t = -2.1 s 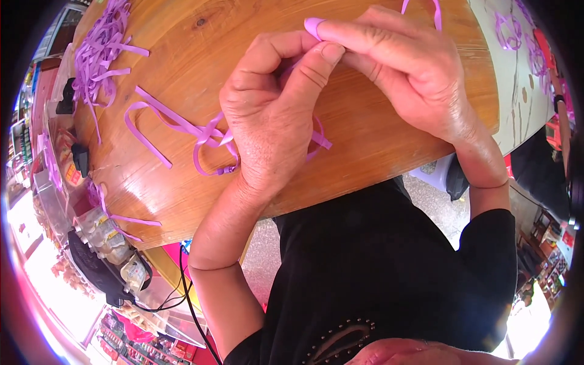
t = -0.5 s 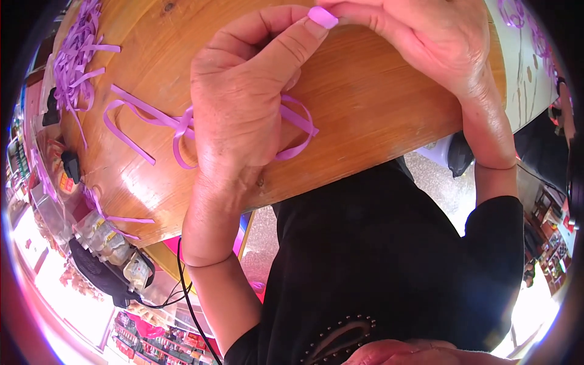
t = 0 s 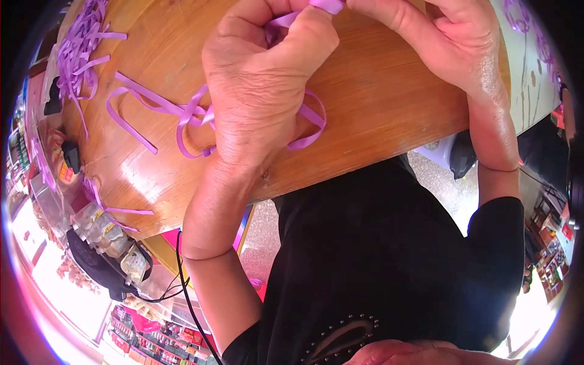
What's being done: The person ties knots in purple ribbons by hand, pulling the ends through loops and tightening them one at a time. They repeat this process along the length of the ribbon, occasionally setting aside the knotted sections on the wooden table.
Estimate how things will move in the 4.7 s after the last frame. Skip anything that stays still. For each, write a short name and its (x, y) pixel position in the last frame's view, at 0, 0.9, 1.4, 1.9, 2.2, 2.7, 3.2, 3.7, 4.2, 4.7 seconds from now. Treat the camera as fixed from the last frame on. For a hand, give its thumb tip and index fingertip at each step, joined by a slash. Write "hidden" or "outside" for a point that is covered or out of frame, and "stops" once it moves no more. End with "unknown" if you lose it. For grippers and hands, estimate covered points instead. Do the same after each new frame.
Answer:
purple ribbon with bead: (306, 96) outside outside outside outside outside (294, 24) (295, 24) (276, 33) (295, 31)
left hand: (324, 7)/(315, 2) (311, 10)/outside (314, 17)/outside (334, 17)/outside (328, 23)/outside (317, 23)/(310, 5) (327, 26)/(322, 11) (331, 31)/(322, 20) (318, 30)/(309, 19) (335, 29)/(326, 20)
right hand: (366, 8)/outside outside/(343, 3) (392, 2)/outside outside outside outside (373, 16)/outside (406, 18)/outside (391, 15)/outside outside

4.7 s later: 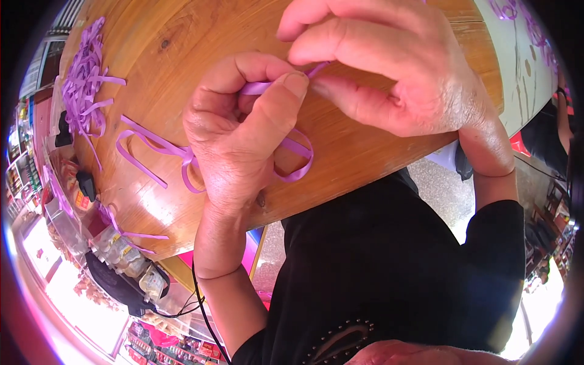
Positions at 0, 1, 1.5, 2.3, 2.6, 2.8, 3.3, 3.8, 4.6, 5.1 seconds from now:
purple ribbon with bead: (259, 89) (262, 127) (252, 125) (224, 148) (202, 115) (174, 101) (144, 130) (135, 94) (141, 88) (136, 86)
left hand: (296, 78)/(287, 70) (248, 80)/(235, 73) (215, 71)/(208, 65) (109, 104)/(116, 107) (59, 166)/(63, 158) (74, 167)/(76, 154) (295, 71)/(290, 31) (284, 57)/(255, 28) (312, 75)/(309, 65) (324, 79)/(320, 54)
right hand: (321, 29)/(317, 34) (370, 24)/outside (344, 17)/(347, 6) (262, 160)/(231, 119) (355, 62)/(334, 60) (416, 13)/(394, 11) (325, 61)/(281, 34) (351, 55)/(328, 39) (366, 71)/(336, 36) (370, 114)/(352, 99)

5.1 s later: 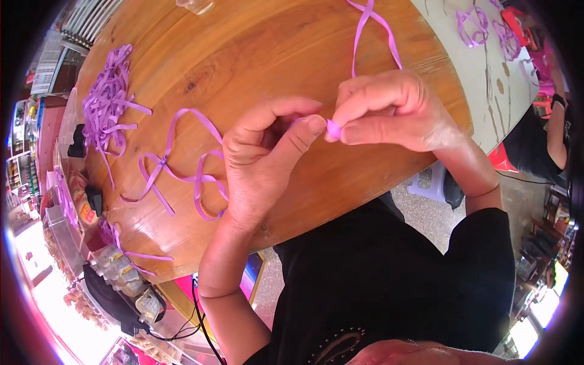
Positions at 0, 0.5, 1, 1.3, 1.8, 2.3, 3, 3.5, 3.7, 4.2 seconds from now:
purple ribbon with bead: (182, 111) (184, 119) (188, 123) (192, 125) (193, 124) (192, 120) (192, 127) (185, 131) (189, 128) (196, 126)
left hand: (316, 121)/(313, 103) (313, 112)/(312, 98) (315, 111)/(313, 97) (309, 116)/(311, 100) (306, 109)/(305, 101) (290, 105)/(289, 102) (272, 112)/(280, 101) (267, 114)/(272, 102) (278, 115)/(280, 100) (295, 118)/(293, 97)
right hand: (347, 144)/(334, 134) (341, 94)/(310, 74) (329, 106)/(311, 91) (327, 111)/(310, 85) (336, 102)/(318, 89) (305, 86)/(298, 67) (301, 90)/(296, 98) (304, 111)/(288, 90) (311, 114)/(295, 97) (308, 99)/(304, 101)

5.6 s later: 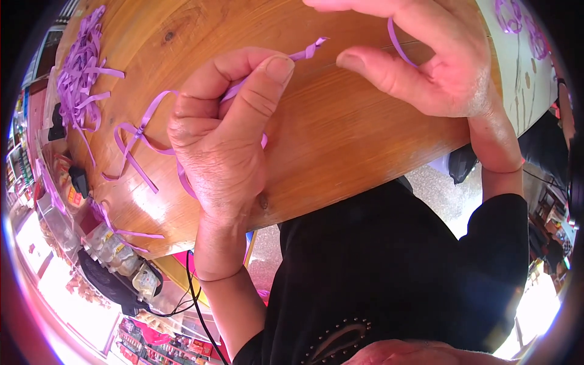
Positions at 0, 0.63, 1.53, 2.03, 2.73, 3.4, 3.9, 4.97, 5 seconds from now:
purple ribbon with bead: (160, 97) (161, 97) (223, 70) (169, 123) (222, 164) (284, 89) (357, 42) (259, 63) (323, 27)
left hand: (271, 68)/(271, 54) (265, 64)/(262, 53) (213, 105)/(200, 86) (175, 144)/(166, 130) (242, 183)/(239, 169) (133, 188)/(142, 194) (114, 207)/(120, 201) (70, 212)/(86, 202) (74, 210)/(93, 198)
right hand: (373, 50)/outside (370, 37)/(368, 24) unknown

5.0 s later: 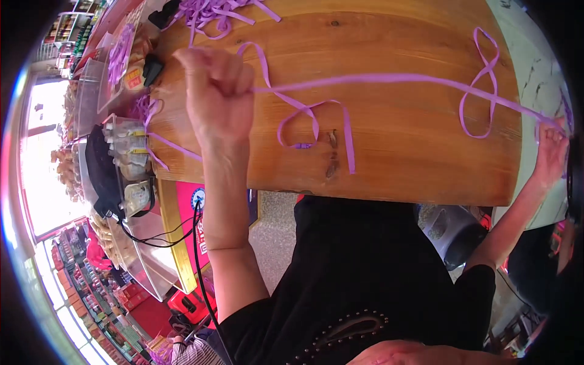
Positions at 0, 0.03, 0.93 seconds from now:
purple ribbon with bead: (397, 78) (412, 87) (408, 117)
left hand: (180, 53)/(210, 58) (191, 52)/(224, 59) (391, 126)/(400, 122)
right hand: (564, 140)/(564, 135) (565, 139)/(565, 135) (403, 146)/(397, 105)

